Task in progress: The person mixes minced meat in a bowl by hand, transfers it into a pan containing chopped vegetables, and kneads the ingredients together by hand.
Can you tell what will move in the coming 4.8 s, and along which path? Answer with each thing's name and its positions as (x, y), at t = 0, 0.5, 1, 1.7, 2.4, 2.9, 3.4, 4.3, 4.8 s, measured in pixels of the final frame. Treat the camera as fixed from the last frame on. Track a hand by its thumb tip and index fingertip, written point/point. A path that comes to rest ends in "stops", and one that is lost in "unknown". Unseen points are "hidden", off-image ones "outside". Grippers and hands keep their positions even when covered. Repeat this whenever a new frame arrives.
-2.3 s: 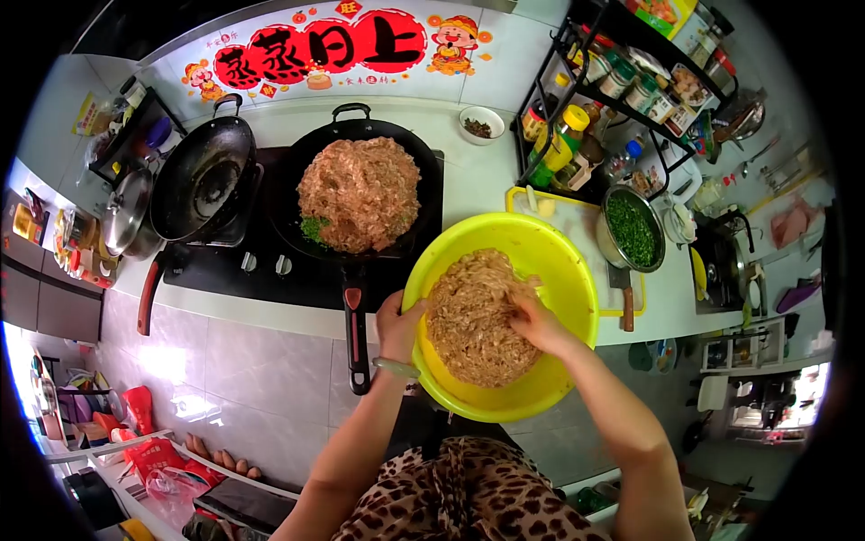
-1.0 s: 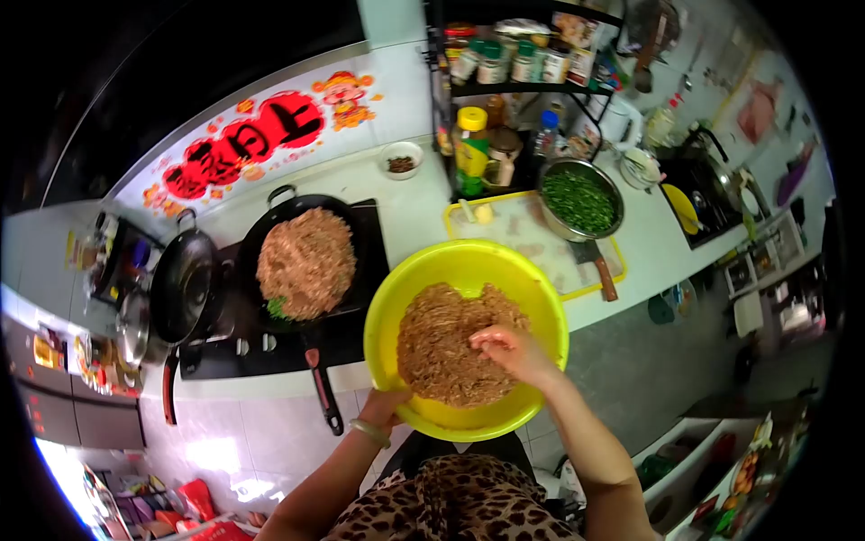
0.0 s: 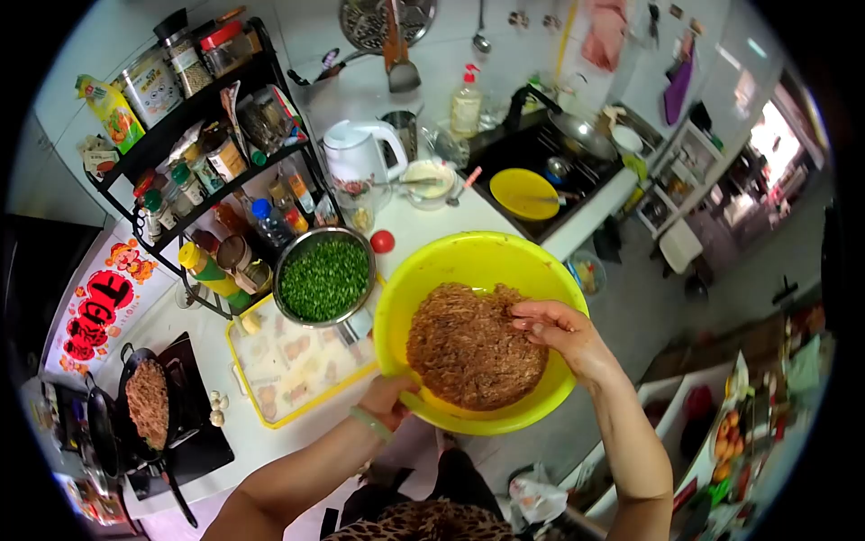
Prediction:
yellow plastic bowl: (481, 333) (476, 269) (477, 260) (459, 253) stops
handful of minced meat: hidden hidden hidden (518, 264) (200, 315) (123, 375) hidden hidden hidden
black pan with black and red handle: (146, 404) (146, 404) (146, 404) (146, 404) (146, 404) (138, 392) (142, 385) stops
minced meat and chopped greens mixture: (147, 404) (147, 404) (147, 404) (147, 404) (147, 404) (147, 404) (168, 375) (180, 366) (147, 391)
left hand: (403, 367)/(405, 356) (418, 307)/(413, 298) (430, 317)/(425, 306) (333, 442)/(337, 423) (221, 507)/(229, 498) (150, 462)/(164, 453) (167, 461)/(174, 459) stops
right hand: (524, 309)/(507, 291) (486, 220)/(490, 220) (461, 228)/(454, 218) (499, 228)/(494, 227) (176, 297)/(174, 284) (113, 373)/(114, 368) (144, 370)/(140, 351) (139, 354)/(157, 349) (131, 391)/(126, 379)

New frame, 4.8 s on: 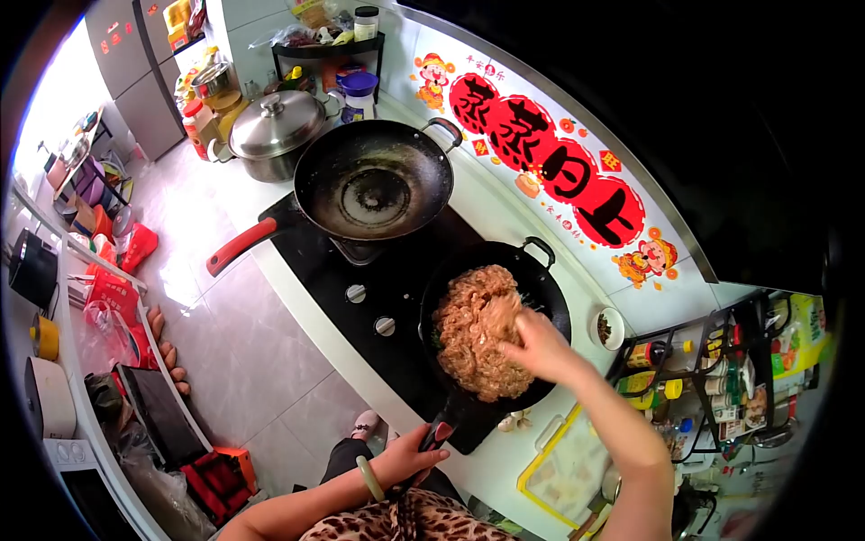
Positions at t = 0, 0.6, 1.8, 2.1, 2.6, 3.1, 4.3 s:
left hand: (437, 434)/(429, 423) (436, 435)/(429, 425) (439, 432)/(436, 421) (440, 432)/(435, 422) (440, 432)/(438, 416) (403, 406)/(409, 394) (388, 398)/(389, 390)
right hand: (493, 326)/(498, 301) (465, 327)/(448, 311) (490, 353)/(478, 310) (479, 340)/(465, 315) (504, 315)/(492, 279) (500, 281)/(496, 285) (499, 282)/(488, 290)

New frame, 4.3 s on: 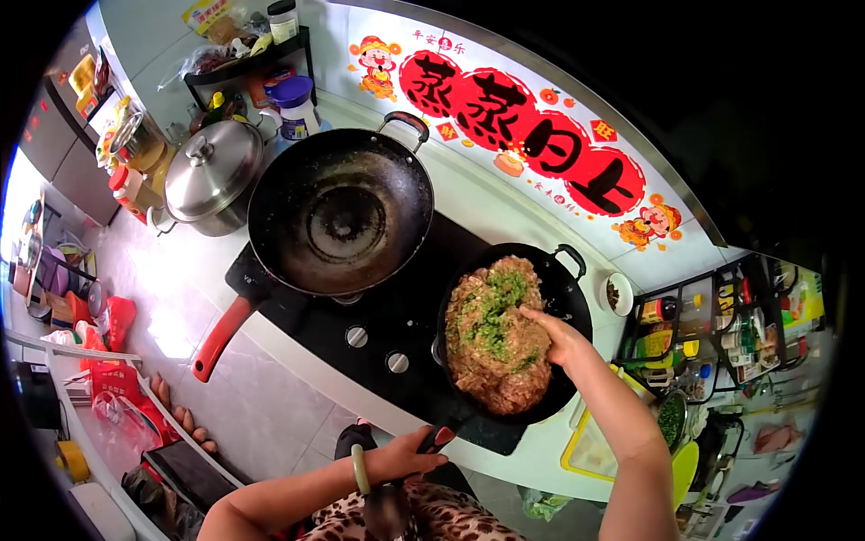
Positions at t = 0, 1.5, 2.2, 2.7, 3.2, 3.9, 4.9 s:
minced meat and chopped greens mixture: (499, 334) (499, 345) (510, 348) (508, 350) (525, 343) (518, 337) (511, 340)
right hand: (512, 287)/(499, 292) (512, 324)/(518, 307) (501, 310)/(501, 300) (498, 360)/(472, 334) (501, 297)/(495, 288) (483, 328)/(462, 315) (509, 316)/(506, 288)

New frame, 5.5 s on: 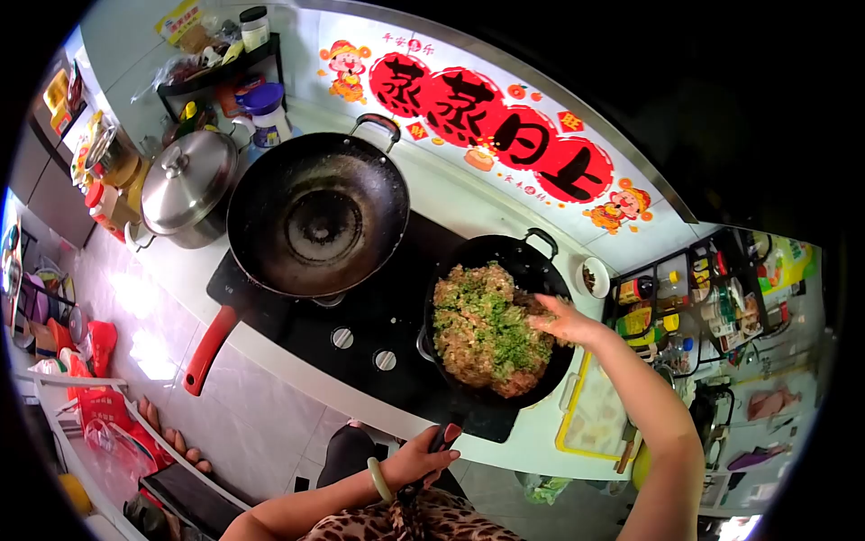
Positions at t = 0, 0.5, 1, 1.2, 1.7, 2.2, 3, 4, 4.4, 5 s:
minced meat and chopped greens mixture: (492, 330) (487, 328) (490, 328) (487, 325) (486, 318) (487, 318) (482, 314) (482, 320) (487, 322) (488, 324)
right hand: (517, 301)/(523, 278) (496, 295)/(492, 276) (524, 301)/(515, 308) (510, 301)/(486, 308) (499, 294)/(495, 285) (502, 310)/(484, 311) (509, 336)/(511, 312) (511, 322)/(507, 277) (490, 299)/(472, 269) (502, 313)/(482, 273)

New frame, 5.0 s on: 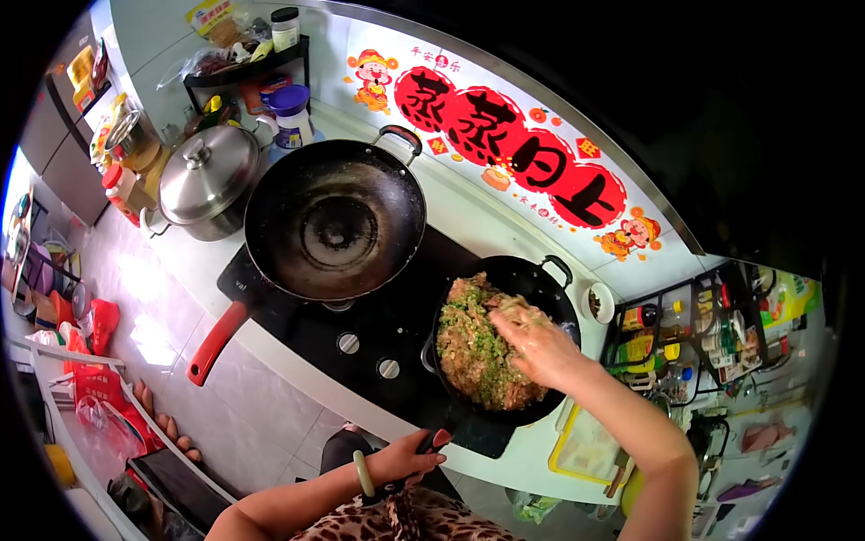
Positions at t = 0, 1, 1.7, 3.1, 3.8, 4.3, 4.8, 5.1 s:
minced meat and chopped greens mixture: (492, 342) (495, 351) (502, 348) (513, 348) (512, 345) (508, 345) (506, 346) (501, 346)
right hand: (506, 333)/(490, 293) (492, 337)/(483, 310) (437, 326)/(437, 314) (495, 319)/(493, 316) (473, 328)/(464, 314) (508, 367)/(482, 342) (471, 340)/(473, 330) (511, 332)/(510, 306)

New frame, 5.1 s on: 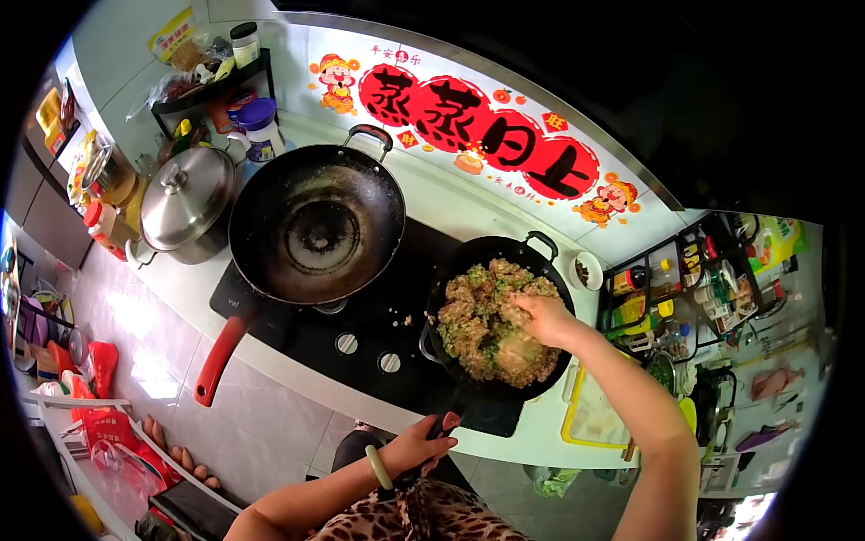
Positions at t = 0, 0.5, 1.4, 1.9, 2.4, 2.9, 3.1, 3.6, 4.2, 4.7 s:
right hand: (506, 307)/(501, 282) (485, 308)/(474, 280) (451, 294)/(449, 282) (463, 328)/(432, 285) (481, 308)/(465, 293) (484, 274)/(476, 261) (485, 271)/(475, 259) (488, 274)/(481, 269) (460, 290)/(457, 267) (470, 355)/(456, 324)

